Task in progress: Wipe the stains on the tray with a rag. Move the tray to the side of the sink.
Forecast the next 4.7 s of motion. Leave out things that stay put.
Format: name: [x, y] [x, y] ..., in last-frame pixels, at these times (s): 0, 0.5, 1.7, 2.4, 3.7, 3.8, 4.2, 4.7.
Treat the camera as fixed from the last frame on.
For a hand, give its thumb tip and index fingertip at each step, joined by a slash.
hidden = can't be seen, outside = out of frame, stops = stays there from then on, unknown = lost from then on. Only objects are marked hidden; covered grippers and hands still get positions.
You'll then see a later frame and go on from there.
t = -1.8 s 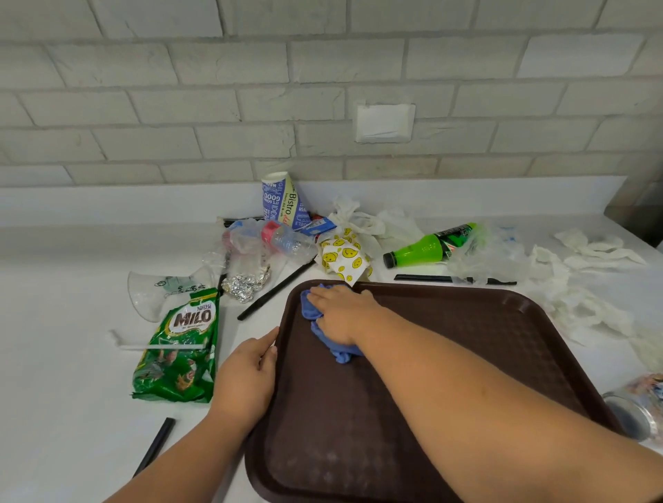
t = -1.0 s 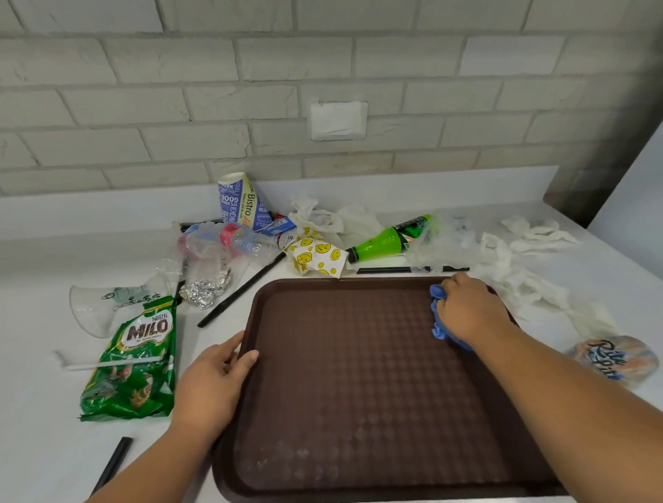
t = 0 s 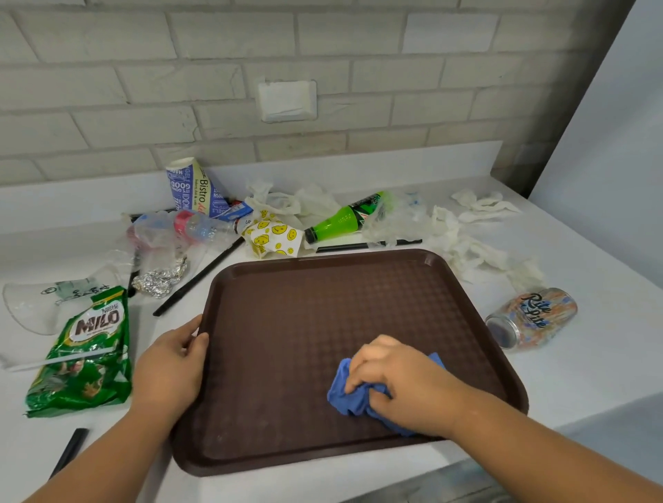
brown plastic tray: [340, 347] [335, 345] [334, 288] [334, 288] [350, 316] [348, 312] [307, 243] outside
small blue rag: [360, 394] [387, 363] outside outside hidden hidden hidden hidden
left hand: [204, 331]/[203, 314] [204, 332]/[206, 315] [360, 390]/[377, 369] outside [168, 409]/[180, 388] [151, 399]/[169, 384] outside outside
right hand: [372, 386]/[343, 387] [396, 361]/[372, 347] outside outside [529, 384]/[527, 373] [547, 367]/[539, 354] [574, 236]/[584, 240] [171, 234]/[184, 224]

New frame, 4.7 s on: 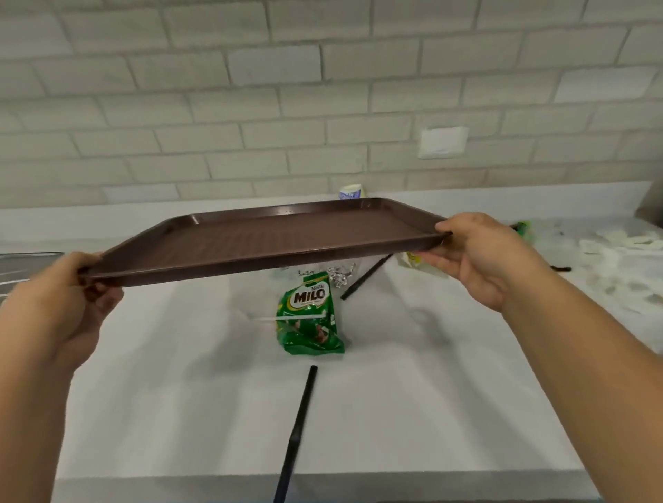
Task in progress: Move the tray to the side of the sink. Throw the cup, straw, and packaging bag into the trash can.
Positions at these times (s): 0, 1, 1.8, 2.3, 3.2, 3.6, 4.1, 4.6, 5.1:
brown plastic tray: [275, 236] [160, 265] stops
thick black straw: [296, 434] [296, 434] [296, 434] [296, 434] [282, 420] [239, 393] [224, 388] [214, 349] [230, 337]
white bendy straw: [288, 317] [288, 317] [288, 317] [288, 317] [288, 317] [275, 319] [291, 340] [311, 317] [331, 315]
clear plastic cup: [300, 273] [300, 273] [300, 273] [300, 273] [300, 273] [300, 273] [300, 273] [300, 273] [285, 274]
left hand: [98, 255]/[103, 256] [97, 291]/[111, 295] [142, 304]/[150, 299] [203, 336]/[217, 331] [253, 371]/[265, 379] [224, 339]/[233, 346] [207, 338]/[219, 342] [241, 294]/[246, 296] [274, 278]/[265, 281]
right hand: [435, 224]/[438, 219] [205, 265]/[227, 263] [266, 274]/[260, 275] [294, 340]/[304, 346] [265, 383]/[277, 388] [259, 315]/[263, 324] [276, 327]/[283, 315] [301, 310]/[300, 313] [327, 317]/[322, 317]

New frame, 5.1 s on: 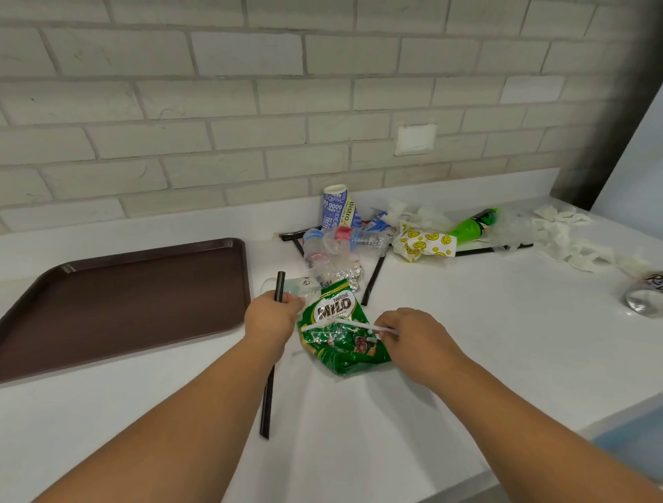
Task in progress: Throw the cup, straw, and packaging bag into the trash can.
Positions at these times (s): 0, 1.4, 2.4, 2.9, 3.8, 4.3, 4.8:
thick black straw: [270, 373] [330, 330] outside outside outside [651, 502] outside
white bendy straw: [352, 324] [460, 343] outside outside outside hidden hidden
clear plastic cup: [295, 288] [385, 319] outside outside outside outside outside
left hand: [302, 295]/[295, 301] [369, 272]/[374, 273] outside outside outside outside outside
right hand: [382, 327]/[371, 328] [475, 349]/[456, 338] outside outside outside outside outside

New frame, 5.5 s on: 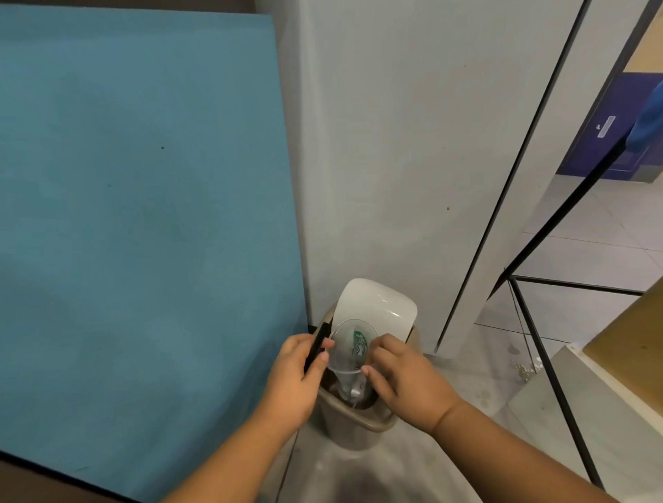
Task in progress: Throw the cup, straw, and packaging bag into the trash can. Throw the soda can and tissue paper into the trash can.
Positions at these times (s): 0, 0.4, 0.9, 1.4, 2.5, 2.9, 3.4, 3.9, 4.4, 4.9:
thick black straw: [316, 349] [292, 396] [304, 373] [327, 369] hidden hidden hidden hidden hidden hidden
clear plastic cup: [353, 358] [355, 376] hidden hidden hidden hidden hidden hidden hidden hidden
white trash can swing lid: [376, 310] [376, 310] [373, 323] [364, 340] [355, 356] stops
left hand: [324, 350]/[334, 338] [307, 346]/[318, 345] [305, 344]/[316, 345] [333, 373]/[339, 370] [329, 374]/[334, 373] [340, 321]/[352, 316] unknown
right hand: [360, 365]/[361, 364] [380, 383]/[369, 373] [370, 413]/[346, 391] [389, 420]/[377, 421] [377, 385]/[366, 386] [401, 288]/[384, 294] outside unknown

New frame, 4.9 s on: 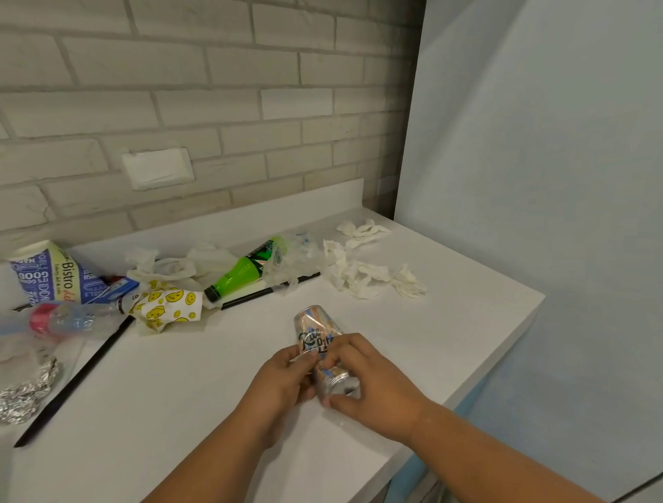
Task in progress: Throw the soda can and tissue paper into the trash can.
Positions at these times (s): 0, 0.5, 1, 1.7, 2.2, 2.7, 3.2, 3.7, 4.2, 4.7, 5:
Rite 'n Lite soda can: [324, 347] [298, 344] [307, 329] [313, 333] [316, 341] [323, 347] [295, 339] [339, 346] [469, 360] [505, 435] [477, 468]
crumpled white tissue: [379, 278] [379, 278] [379, 278] [378, 287] [375, 312] [380, 335] [353, 315] [403, 333] [543, 367] [568, 448] [536, 489]
left hand: [317, 354]/[321, 352] [291, 352]/[290, 339] [305, 329]/[299, 318] [310, 332]/[308, 321] [309, 344]/[308, 332] [313, 352]/[315, 340] [287, 345]/[288, 334] [335, 349]/[336, 337] [471, 364]/[473, 346] [513, 430]/[505, 420] [483, 460]/[477, 455]
right hand: [324, 400]/[324, 366] [357, 346]/[355, 334] [380, 295]/[386, 260] [400, 304]/[402, 302] [412, 323]/[390, 313] [403, 353]/[396, 330] [361, 345]/[351, 315] [406, 328]/[400, 329] [535, 359]/[536, 359] [560, 448]/[555, 442] [536, 482]/[528, 484]

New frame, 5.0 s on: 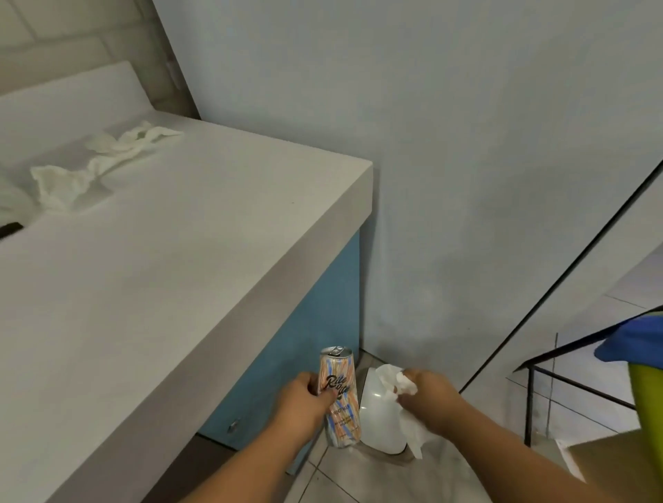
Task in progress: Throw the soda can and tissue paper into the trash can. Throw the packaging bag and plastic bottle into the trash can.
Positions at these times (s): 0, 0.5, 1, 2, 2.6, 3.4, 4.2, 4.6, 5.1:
Rite 'n Lite soda can: [339, 396] [345, 408] [344, 420] [359, 421] [371, 425] [372, 434] hidden hidden hidden
crumpled white tissue: [399, 394] [373, 420] [373, 426] [377, 439] hidden hidden hidden hidden hidden
white trash can swing lid: [380, 417] [389, 399] stops
left hand: [334, 391]/[328, 387] [341, 406]/[337, 402] [340, 421]/[338, 415] [355, 420]/[353, 415] [364, 424]/[369, 410] [341, 429]/[345, 425] [347, 437]/[352, 436] [347, 452]/[355, 453] [339, 370]/[349, 365]
right hand: [400, 385]/[396, 389] [375, 413]/[372, 408] [377, 423]/[371, 424] [385, 407]/[374, 412] [361, 437]/[371, 413] [374, 438]/[372, 422] [374, 430]/[367, 425] [386, 422]/[378, 420] [373, 343]/[361, 342]

